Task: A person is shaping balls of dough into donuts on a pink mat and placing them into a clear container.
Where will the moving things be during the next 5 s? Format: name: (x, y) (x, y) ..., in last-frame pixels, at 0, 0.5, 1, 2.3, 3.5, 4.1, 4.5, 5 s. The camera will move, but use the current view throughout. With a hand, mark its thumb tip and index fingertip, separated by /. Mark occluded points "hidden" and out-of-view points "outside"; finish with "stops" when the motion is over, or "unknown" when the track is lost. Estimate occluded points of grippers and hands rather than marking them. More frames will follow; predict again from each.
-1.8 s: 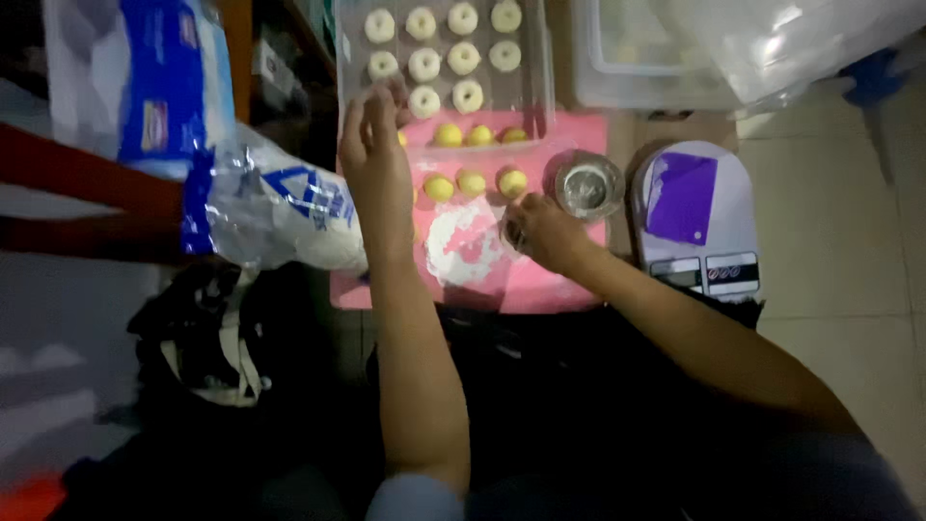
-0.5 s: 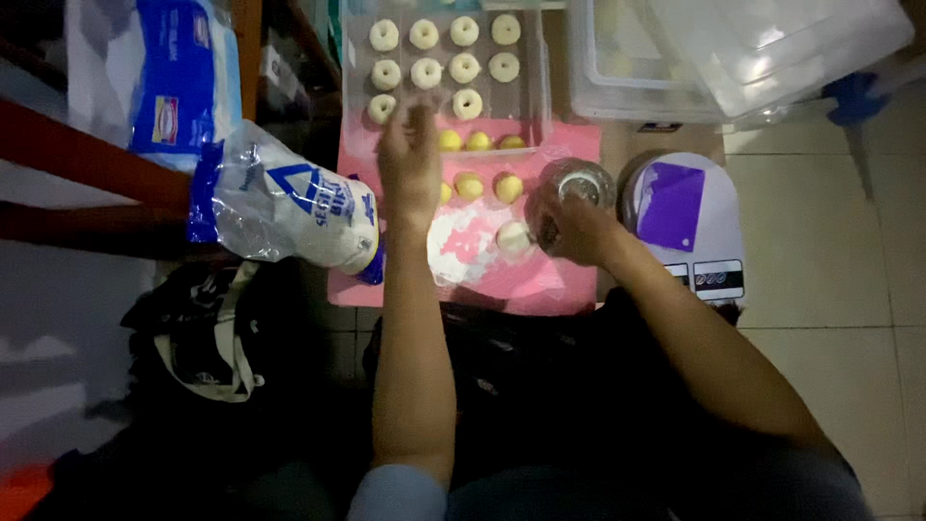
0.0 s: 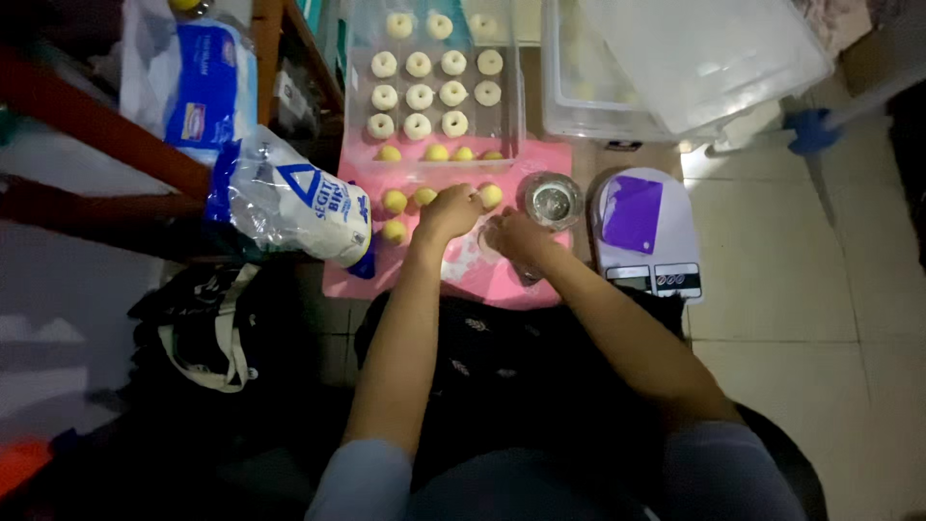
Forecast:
pale donut dough piece: (491, 236) (506, 206) (506, 161) (508, 141) (522, 146) (533, 152) (543, 150) (535, 137)
left hand: (477, 198)/(472, 208) (495, 185)/(497, 197) (504, 157)/(502, 159) (508, 135)/(498, 141) (521, 141)/(516, 137) (520, 138)/(521, 137) (522, 147)/(521, 142) (536, 166)/(517, 148)
right hand: (494, 235)/(496, 239) (513, 202)/(514, 188) (522, 159)/(518, 159) (529, 170)/(527, 169) (520, 154)/(520, 152) (528, 155)/(527, 160) (534, 159)/(532, 159) (542, 139)/(536, 148)

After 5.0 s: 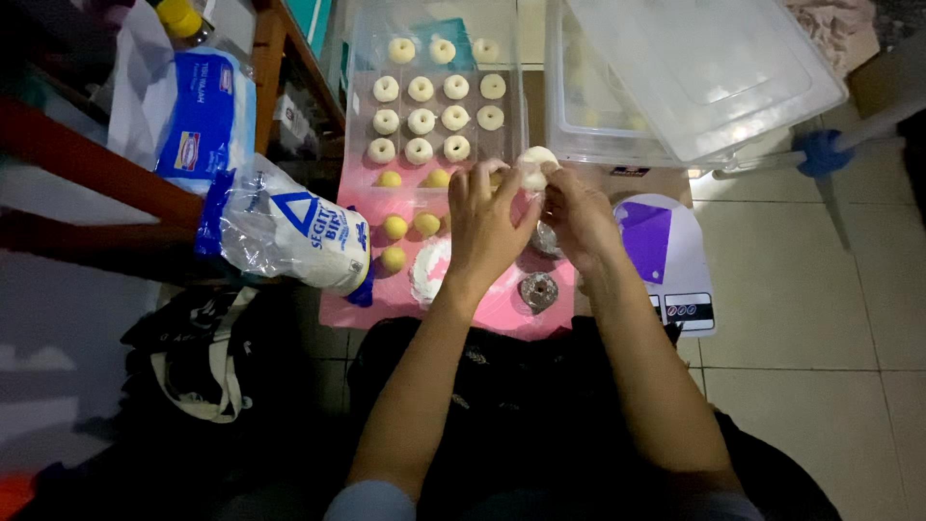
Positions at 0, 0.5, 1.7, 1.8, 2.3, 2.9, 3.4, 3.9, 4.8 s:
pale donut dough piece: (537, 168) (523, 166) (502, 193) (504, 194) (499, 199) (490, 200) (507, 192) (497, 139) (490, 149)
left hand: (538, 198)/(518, 180) (531, 191)/(507, 164) (472, 153)/(483, 153) (489, 162)/(495, 167) (492, 157)/(498, 166) (471, 166)/(465, 162) (462, 153)/(494, 189) (401, 139)/(417, 152) (363, 132)/(372, 136)
right hand: (544, 169)/(537, 178) (535, 162)/(525, 168) (563, 150)/(499, 184) (569, 150)/(490, 193) (565, 151)/(492, 191) (533, 186)/(499, 216) (511, 196)/(517, 200) (497, 140)/(498, 137) (498, 143)/(505, 140)

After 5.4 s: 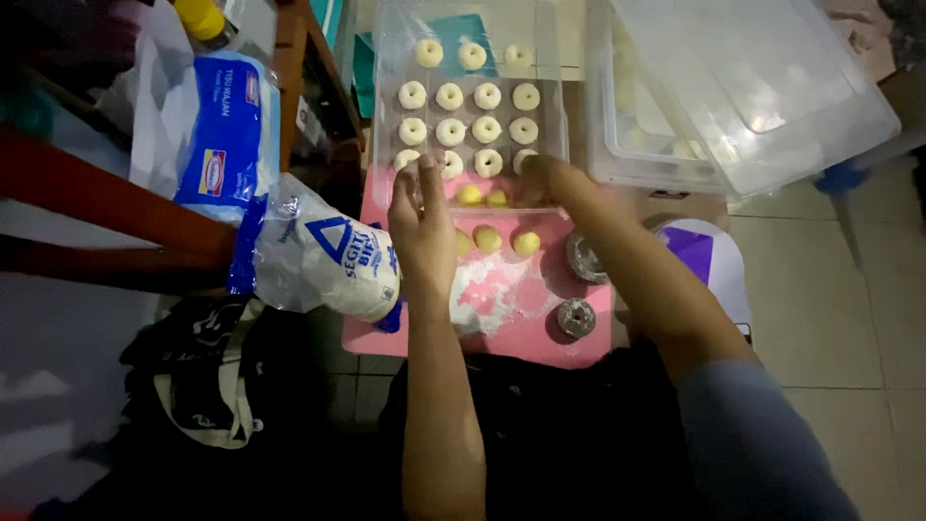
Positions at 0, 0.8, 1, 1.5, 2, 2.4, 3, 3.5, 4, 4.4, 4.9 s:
pale donut dough piece: (527, 198) (509, 257) (500, 278) hidden hidden hidden hidden hidden hidden hidden hidden
left hand: (427, 162)/(419, 165) (435, 151)/(439, 157) (444, 149)/(444, 158) (450, 150)/(455, 156) (442, 151)/(446, 163) (446, 153)/(449, 166) (432, 159)/(439, 171) (434, 160)/(444, 167) (438, 159)/(450, 165) (441, 159)/(448, 157) (444, 163)/(451, 167)
right hand: (509, 199)/(529, 184) (500, 271)/(505, 270) (504, 280)/(500, 289) (506, 277)/(500, 277) (495, 313)/(502, 297) (500, 303)/(508, 291) (467, 307)/(468, 297) (452, 313)/(452, 306) (456, 305)/(451, 301) (468, 306)/(447, 290) (458, 301)/(458, 303)

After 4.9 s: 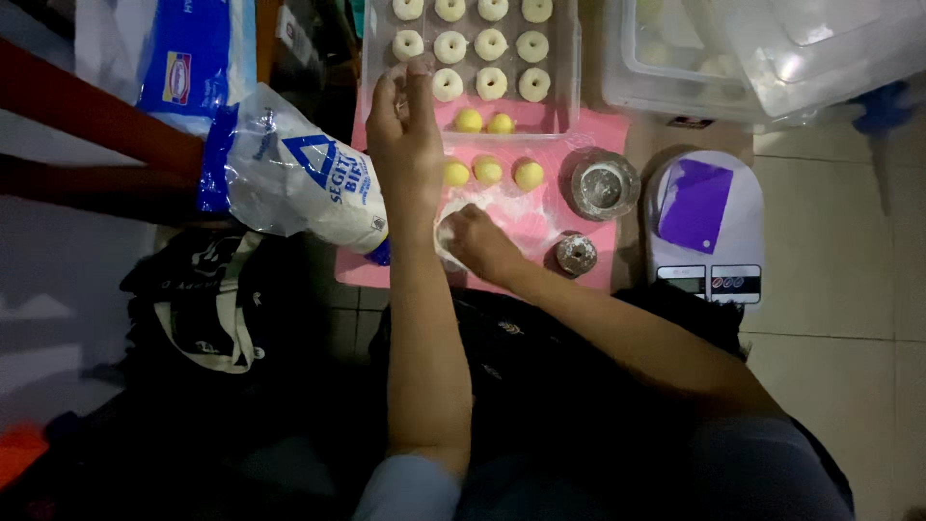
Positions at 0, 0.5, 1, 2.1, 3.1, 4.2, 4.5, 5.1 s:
small round donut cutter: (574, 253) (574, 253) hidden (518, 223) (521, 215) (518, 225) (519, 230) (545, 229)
pale donut dough piece: hidden (520, 183) (516, 229) stops
left hand: (416, 72)/(429, 82) (417, 84)/(437, 88) (411, 87)/(420, 70) (401, 78)/(412, 101) (409, 76)/(421, 74) (403, 76)/(412, 73) (402, 87)/(412, 82) (408, 76)/(417, 97)
right hand: (450, 241)/(450, 243) (535, 214)/(500, 210) (557, 234)/(513, 223) (524, 234)/(516, 208) (501, 215)/(511, 208) (531, 229)/(514, 223) (523, 233)/(516, 222) (542, 238)/(541, 208)

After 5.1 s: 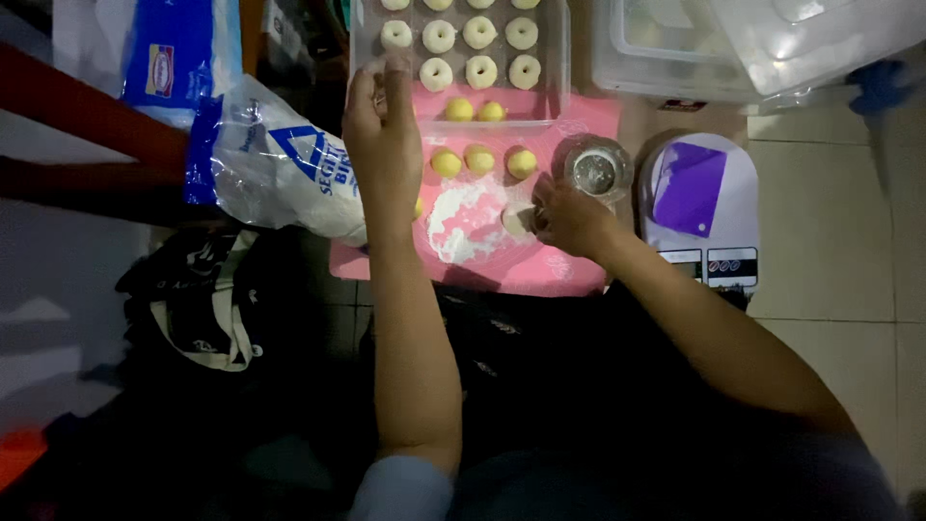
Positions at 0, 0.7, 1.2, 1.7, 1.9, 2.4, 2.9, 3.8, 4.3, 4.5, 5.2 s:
small round donut cutter: (541, 219) (556, 237) stops
pale donut dough piece: (517, 220) (515, 221) (521, 161) (535, 147) (537, 147) (546, 125) (539, 118) (561, 159) (552, 157) (549, 159) (561, 155)
left hand: (396, 65)/(407, 88) (393, 69)/(406, 71) (472, 84)/(476, 85) (519, 105)/(511, 108) (515, 112)/(506, 117) (551, 145)/(528, 129) (538, 134)/(515, 116) (519, 119)/(523, 137) (510, 115)/(511, 121) (511, 113)/(517, 124) (520, 112)/(523, 121)
right hand: (539, 229)/(538, 199) (542, 223)/(532, 222) (524, 165)/(519, 167) (534, 143)/(530, 152) (533, 143)/(528, 152) (551, 119)/(549, 143) (559, 110)/(533, 124) (610, 103)/(526, 158) (604, 106)/(534, 153) (607, 108)/(527, 163) (607, 101)/(525, 159)

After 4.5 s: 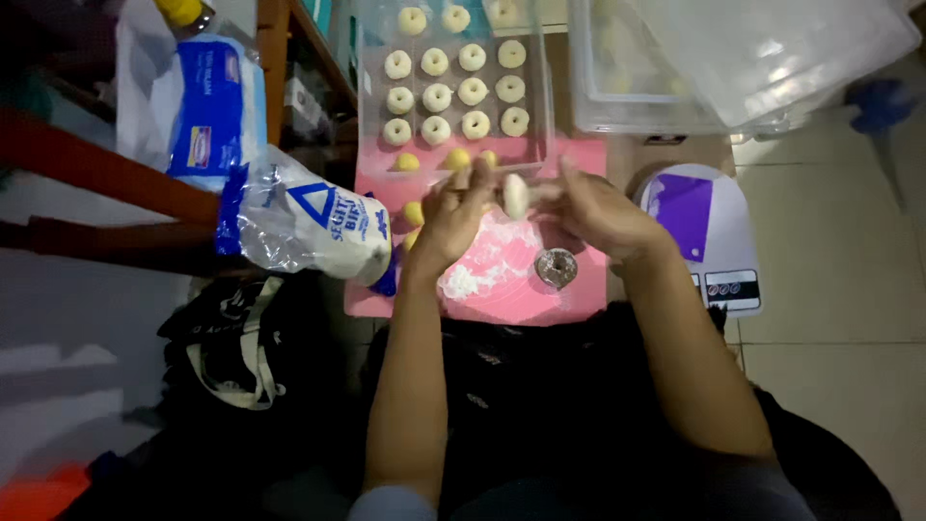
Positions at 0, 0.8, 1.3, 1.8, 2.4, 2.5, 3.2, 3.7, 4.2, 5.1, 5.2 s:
pale donut dough piece: (515, 195) (519, 192) (536, 180) (534, 160) (508, 147) (511, 149) hidden hidden (478, 141) stops
yellow dough ball: (486, 159) (486, 159) (486, 159) (486, 159) (486, 159) (486, 159) (479, 158) (463, 147) (439, 236) (430, 250) (438, 244)
left hand: (486, 158)/(498, 166) (492, 157)/(504, 163) (484, 149)/(511, 178) (422, 125)/(432, 136) (347, 121)/(378, 111) (352, 118)/(379, 115) (354, 127)/(381, 123) (348, 114)/(366, 115) (368, 135)/(372, 116) (339, 121)/(356, 111) (337, 121)/(357, 105)
right hand: (569, 148)/(509, 200) (565, 142)/(505, 196) (533, 180)/(525, 188) (534, 157)/(538, 145) (520, 161)/(514, 144) (533, 162)/(519, 152) (479, 166)/(482, 156) (473, 145)/(481, 149) (457, 234)/(448, 223) (461, 260)/(438, 252) (469, 249)/(450, 245)

